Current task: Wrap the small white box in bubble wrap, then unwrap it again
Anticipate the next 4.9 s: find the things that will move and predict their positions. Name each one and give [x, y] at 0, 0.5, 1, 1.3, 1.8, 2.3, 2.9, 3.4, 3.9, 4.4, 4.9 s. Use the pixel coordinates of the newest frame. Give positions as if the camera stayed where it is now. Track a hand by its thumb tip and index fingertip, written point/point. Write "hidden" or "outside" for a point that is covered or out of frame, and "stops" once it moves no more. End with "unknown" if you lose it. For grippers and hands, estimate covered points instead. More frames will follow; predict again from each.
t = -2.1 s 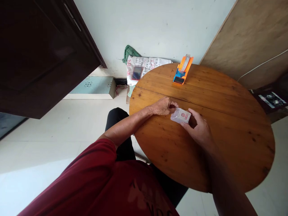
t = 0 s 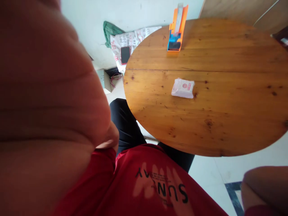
small white box: [184, 88] [184, 88] [184, 88] [183, 92] [182, 94] [184, 94] [184, 96] [183, 95] [184, 94] [183, 95] [182, 92]
bubble wrap sheet: [183, 89] [183, 89] [183, 89] [182, 92] [181, 95] [183, 95] [183, 96] [182, 95] [182, 94] [181, 95] [180, 92]

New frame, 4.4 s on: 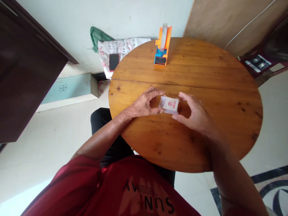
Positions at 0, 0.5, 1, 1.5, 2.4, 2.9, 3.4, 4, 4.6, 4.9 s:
left hand: [164, 113]/[166, 95] [166, 110]/[167, 95] [162, 104]/[166, 97] [163, 105]/[167, 97] [164, 110]/[167, 101] [169, 112]/[166, 94] [172, 110]/[168, 93] [164, 97]/[166, 95] [163, 98]/[166, 96] [172, 105]/[169, 90]
right hand: [174, 114]/[177, 93] [172, 111]/[176, 92] [178, 108]/[175, 97] [179, 106]/[175, 99] [179, 111]/[176, 99] [172, 112]/[180, 93] [169, 112]/[176, 94] [177, 103]/[173, 101] [177, 97]/[174, 101] [179, 94]/[175, 98]

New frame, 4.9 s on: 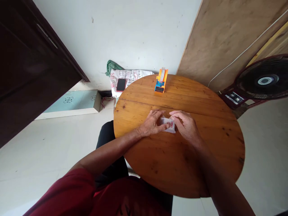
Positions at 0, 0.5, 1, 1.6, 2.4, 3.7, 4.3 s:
small white box: [168, 125] [169, 127] [169, 133] stops
bubble wrap sheet: [168, 125] [170, 125] [170, 125] [171, 122] [170, 123] [171, 123] [173, 122]
left hand: [168, 125]/[166, 112] [168, 135]/[169, 110] [169, 137]/[166, 109] [167, 122]/[168, 109] [167, 122]/[169, 118] [166, 120]/[168, 116] [164, 116]/[164, 112]
right hand: [173, 117]/[170, 119] [178, 111]/[174, 111] [179, 103]/[176, 108] [184, 96]/[183, 101] [188, 97]/[185, 101] [176, 112]/[176, 113] [182, 115]/[184, 118]

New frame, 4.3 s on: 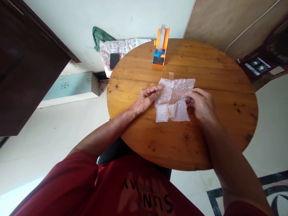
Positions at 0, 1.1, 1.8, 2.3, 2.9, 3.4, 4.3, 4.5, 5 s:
small white box: [169, 112] [169, 112] [169, 112] [169, 112] [169, 112] [169, 112] [182, 102] [197, 94] [211, 97]
bubble wrap sheet: [173, 100] [171, 99] [171, 102] [167, 102] [168, 103] [167, 113] [168, 107] [167, 107] [163, 101]
left hand: [162, 93]/[163, 89] [154, 85]/[149, 90] [158, 95]/[157, 92] [158, 100]/[159, 97] [157, 97]/[158, 100] [149, 121]/[158, 125] [161, 121]/[162, 104] [160, 119]/[162, 102] [157, 118]/[161, 101]
right hand: [185, 91]/[188, 95] [190, 92]/[193, 96] [189, 96]/[196, 82] [192, 103]/[186, 87] [186, 101]/[182, 111] [179, 109]/[179, 114] [181, 109]/[182, 103] [196, 101]/[196, 95] [222, 90]/[228, 77]

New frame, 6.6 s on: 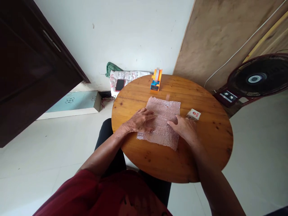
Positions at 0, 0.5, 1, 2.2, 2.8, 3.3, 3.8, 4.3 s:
left hand: [152, 131]/[156, 118] [168, 130]/[170, 120] [169, 137]/[173, 123] [164, 122]/[158, 107] [165, 121]/[165, 111] [164, 122]/[163, 108] unknown
right hand: [169, 122]/[175, 120] [173, 121]/[176, 121] [169, 120]/[165, 115] [170, 116]/[173, 109] [169, 116]/[174, 109] [169, 116]/[168, 107] [169, 116]/[172, 107] [169, 116]/[172, 107]

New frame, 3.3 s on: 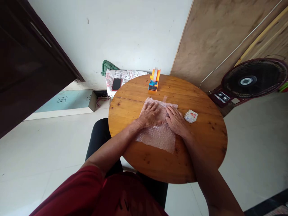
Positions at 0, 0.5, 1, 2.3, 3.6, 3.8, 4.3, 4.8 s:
right hand: [167, 117]/[166, 108] [167, 116]/[170, 107] [167, 117]/[170, 108] [165, 113]/[165, 107] [161, 115]/[164, 107] stops

